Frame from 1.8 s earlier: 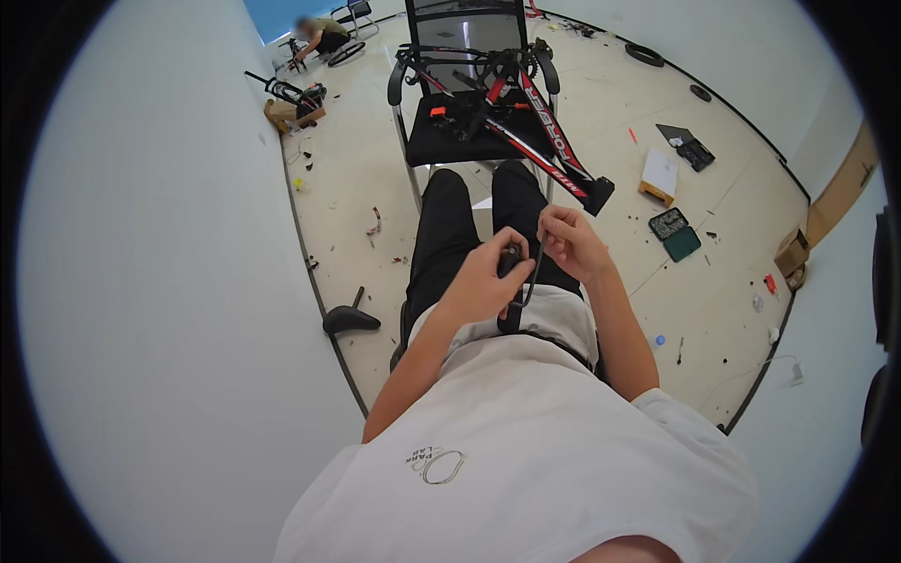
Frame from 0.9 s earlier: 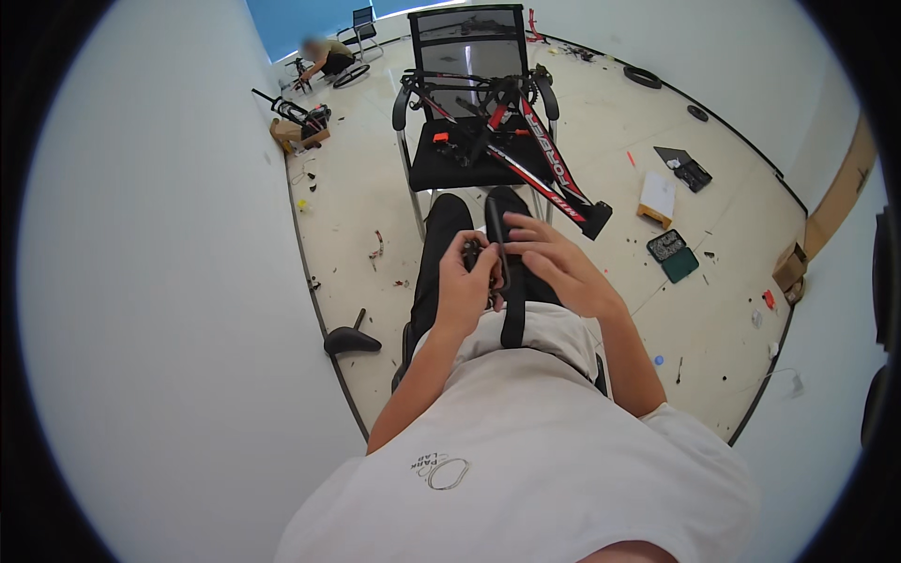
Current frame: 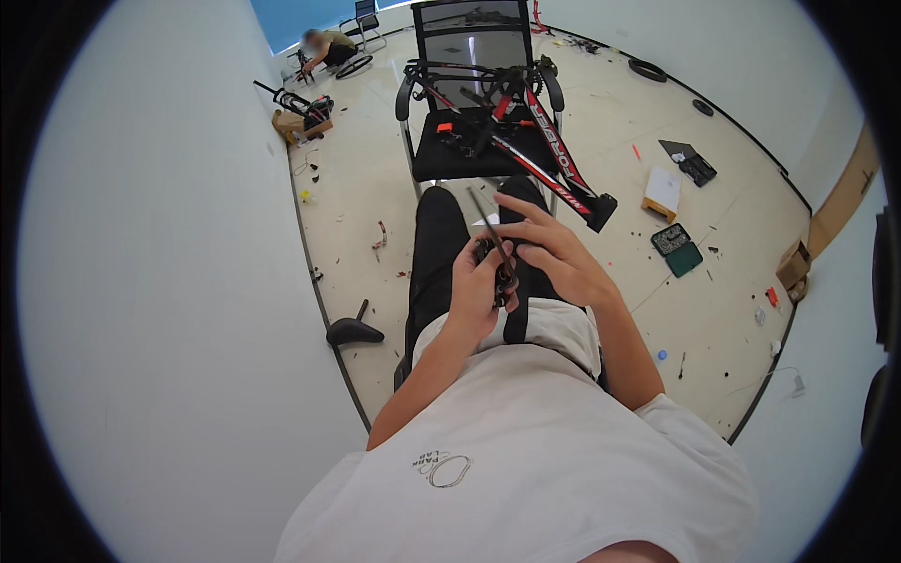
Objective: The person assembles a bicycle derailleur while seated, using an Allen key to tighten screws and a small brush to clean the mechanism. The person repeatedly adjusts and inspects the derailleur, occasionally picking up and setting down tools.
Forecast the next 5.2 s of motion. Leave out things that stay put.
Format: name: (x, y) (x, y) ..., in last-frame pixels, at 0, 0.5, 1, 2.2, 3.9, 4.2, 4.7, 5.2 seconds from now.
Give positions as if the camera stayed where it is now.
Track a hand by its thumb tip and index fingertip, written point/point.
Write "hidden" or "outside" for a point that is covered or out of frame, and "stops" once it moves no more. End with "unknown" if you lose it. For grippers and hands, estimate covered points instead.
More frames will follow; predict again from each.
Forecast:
black derailleur mechanism: (498, 272) (455, 254) (461, 256) (472, 236) (442, 231) (475, 251) (442, 238) (450, 231)
L-shaped Allen key: (493, 234) (462, 220) (481, 268) (515, 264) (516, 275) (509, 262) (500, 281) (513, 244)
left hand: (505, 246)/(504, 245) (460, 224)/(459, 225) (469, 227)/(464, 226) (482, 262)/(464, 192) (452, 256)/(430, 183) (484, 275)/(473, 200) (449, 257)/(433, 184) (448, 239)/(447, 191)
right hand: (526, 248)/(496, 237) (505, 246)/(492, 239) (491, 271)/(499, 260) (522, 248)/(516, 271) (523, 310)/(495, 319) (546, 254)/(503, 234) (517, 303)/(492, 303) (529, 284)/(506, 265)

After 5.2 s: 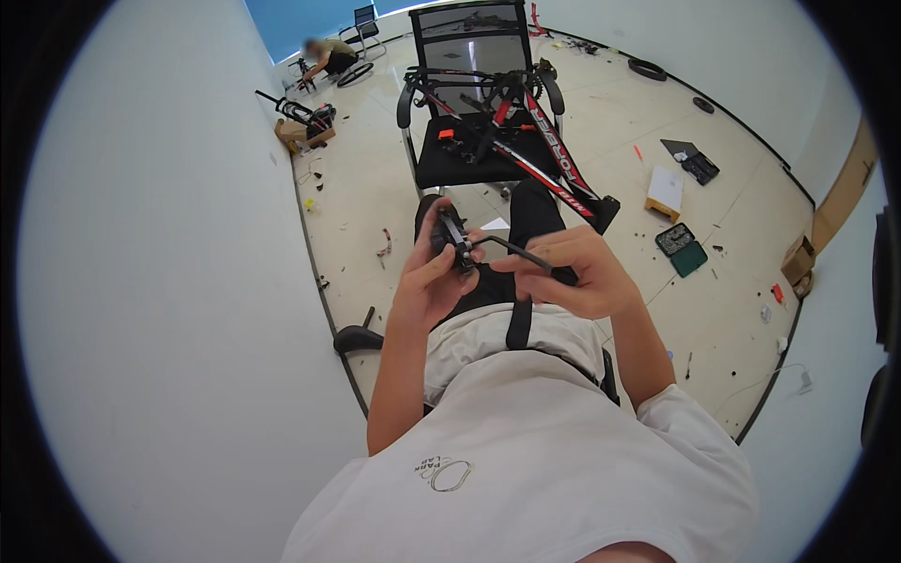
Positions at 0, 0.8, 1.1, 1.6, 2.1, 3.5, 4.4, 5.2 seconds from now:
black derailleur mechanism: (452, 239) (460, 250) (434, 237) (451, 255) (430, 241) (420, 229) (447, 227) (477, 262)
L-shaped Allen key: (514, 251) (456, 201) (476, 218) (500, 217) (505, 234) (485, 267) (489, 252) (501, 280)
left hand: (451, 247)/(448, 199) (444, 242)/(469, 216) (418, 228)/(434, 200) (450, 227)/(455, 215) (427, 232)/(429, 196) (431, 243)/(413, 187) (460, 229)/(442, 195) (474, 292)/(481, 206)
right hand: (531, 290)/(507, 272) (455, 214)/(472, 211) (465, 227)/(466, 232) (476, 222)/(482, 241) (493, 247)/(474, 239) (517, 281)/(472, 254) (496, 253)/(492, 283) (502, 250)/(486, 247)

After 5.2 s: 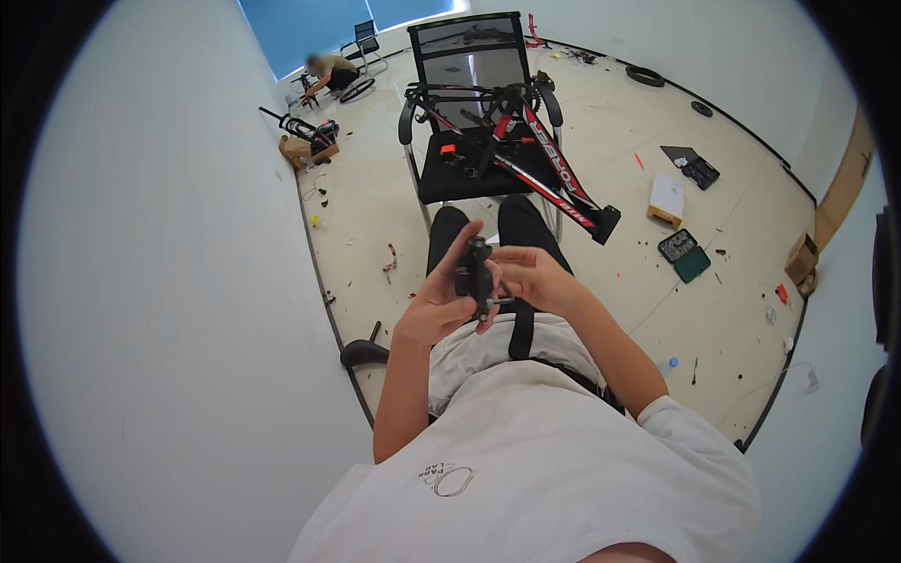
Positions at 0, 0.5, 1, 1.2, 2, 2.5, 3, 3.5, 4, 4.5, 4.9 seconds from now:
black derailleur mechanism: (476, 276) (451, 249) (454, 251) (470, 261) (457, 250) (470, 283) (446, 292) (415, 267) (403, 305) (434, 264) (475, 243)
L-shaped Allen key: (504, 293) (515, 241) (488, 268) (497, 260) hidden hidden (377, 323) (377, 323) (376, 342) (430, 264) (544, 207)
left hand: (473, 306)/(479, 222) (461, 266)/(441, 213) (453, 270)/(442, 211) (469, 283)/(460, 218) (457, 270)/(450, 215) (463, 288)/(469, 258) (451, 296)/(440, 274) (422, 260)/(420, 249) (401, 294)/(408, 309) (442, 260)/(428, 261) (484, 246)/(467, 229)
right hand: (501, 263)/(485, 261) (550, 222)/(532, 227) (492, 273)/(473, 285) (511, 244)/(483, 258) (492, 266)/(483, 283) (481, 317)/(471, 306) (489, 253)/(492, 259) (431, 282)/(435, 289) (399, 347)/(394, 344) (454, 276)/(459, 280) (573, 238)/(571, 240)

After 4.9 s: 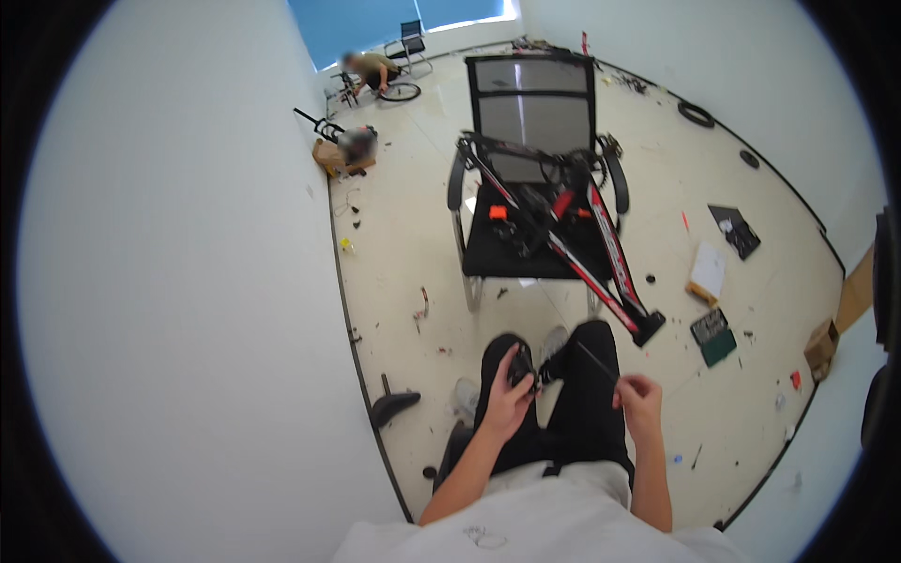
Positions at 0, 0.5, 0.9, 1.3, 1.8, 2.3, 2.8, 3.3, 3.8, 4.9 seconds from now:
black derailleur mechanism: (522, 369) (524, 440) (539, 466) (536, 456) (534, 449) (519, 450) (536, 457) (541, 460) (541, 458) (552, 454)
L-shaped Allen key: (601, 365) (619, 455) (612, 492) (609, 485) (606, 478) (591, 458) (608, 468) stops
left hand: (531, 379)/(516, 348) (520, 462)/(513, 400) (528, 485)/(530, 419) (518, 472)/(530, 416) (513, 458)/(531, 415) (519, 468)/(506, 408) (547, 475)/(529, 411) (546, 482)/(537, 413) (547, 482)/(538, 413) (556, 479)/(548, 410)
right hand: (620, 382)/(617, 382) (665, 423)/(648, 420) (673, 456)/(655, 448) (663, 452)/(648, 442) (654, 450)/(642, 436) (646, 432)/(616, 420) (577, 458)/(565, 454) (587, 464)/(580, 460) (571, 462)/(569, 461) (586, 455)/(587, 457)

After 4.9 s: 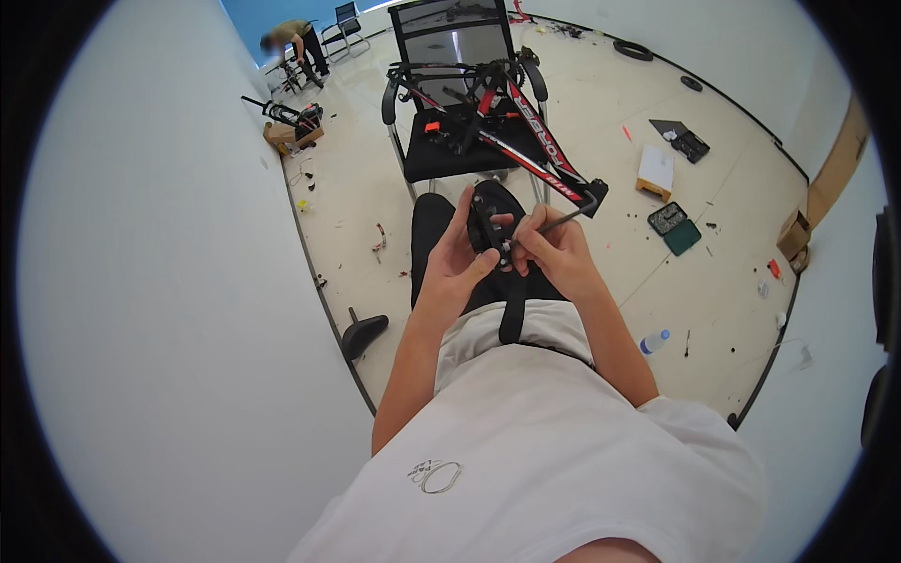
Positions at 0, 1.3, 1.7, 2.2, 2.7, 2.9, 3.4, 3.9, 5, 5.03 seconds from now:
L-shaped Allen key: (552, 225) (541, 224) (530, 216) (525, 221) (539, 223) (540, 230) (540, 225) (540, 225) (548, 231) (549, 230)
right hand: (524, 227)/(529, 239) (518, 236)/(515, 245) (513, 231)/(509, 240) (512, 229)/(503, 240) (518, 232)/(515, 242) (521, 236)/(519, 237) (523, 234)/(521, 245) (526, 237)/(523, 242) (524, 241)/(514, 239) (523, 242)/(513, 240)

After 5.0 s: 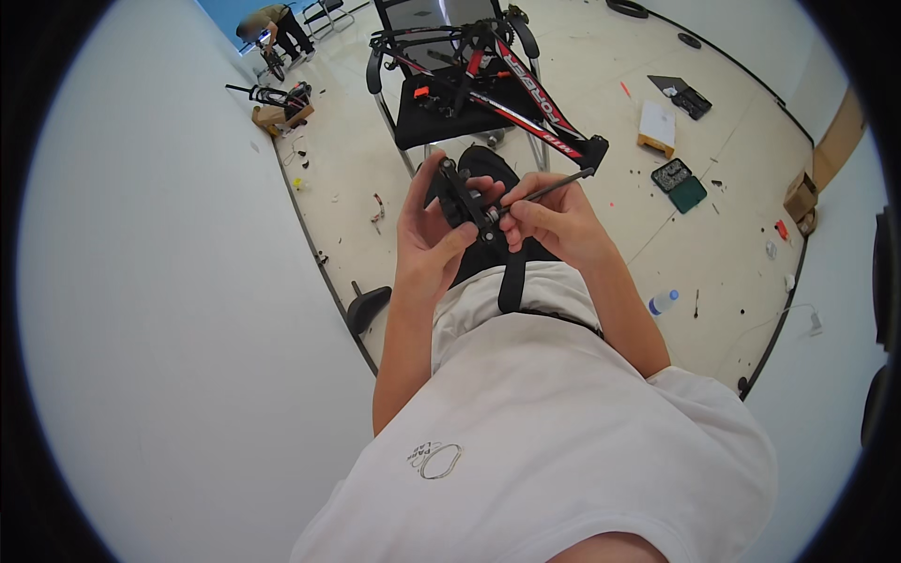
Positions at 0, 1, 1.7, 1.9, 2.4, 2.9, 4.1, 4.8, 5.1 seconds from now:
L-shaped Allen key: (545, 190) (546, 188) (554, 194) (558, 194) (545, 188) (555, 191) (546, 176) (528, 182) (530, 181)
left hand: (477, 226)/(441, 151) (479, 226)/(447, 151) (476, 222)/(445, 149) (484, 227)/(455, 151) (471, 213)/(444, 150) (483, 219)/(449, 151) (473, 201)/(453, 149) (447, 195)/(444, 155) (460, 202)/(443, 157)
right hand: (517, 204)/(506, 202) (514, 211)/(511, 205) (512, 207)/(509, 214) (516, 195)/(515, 223) (501, 194)/(505, 194) (509, 189)/(527, 213) (497, 188)/(506, 216) (550, 178)/(531, 176) (543, 173)/(534, 172)

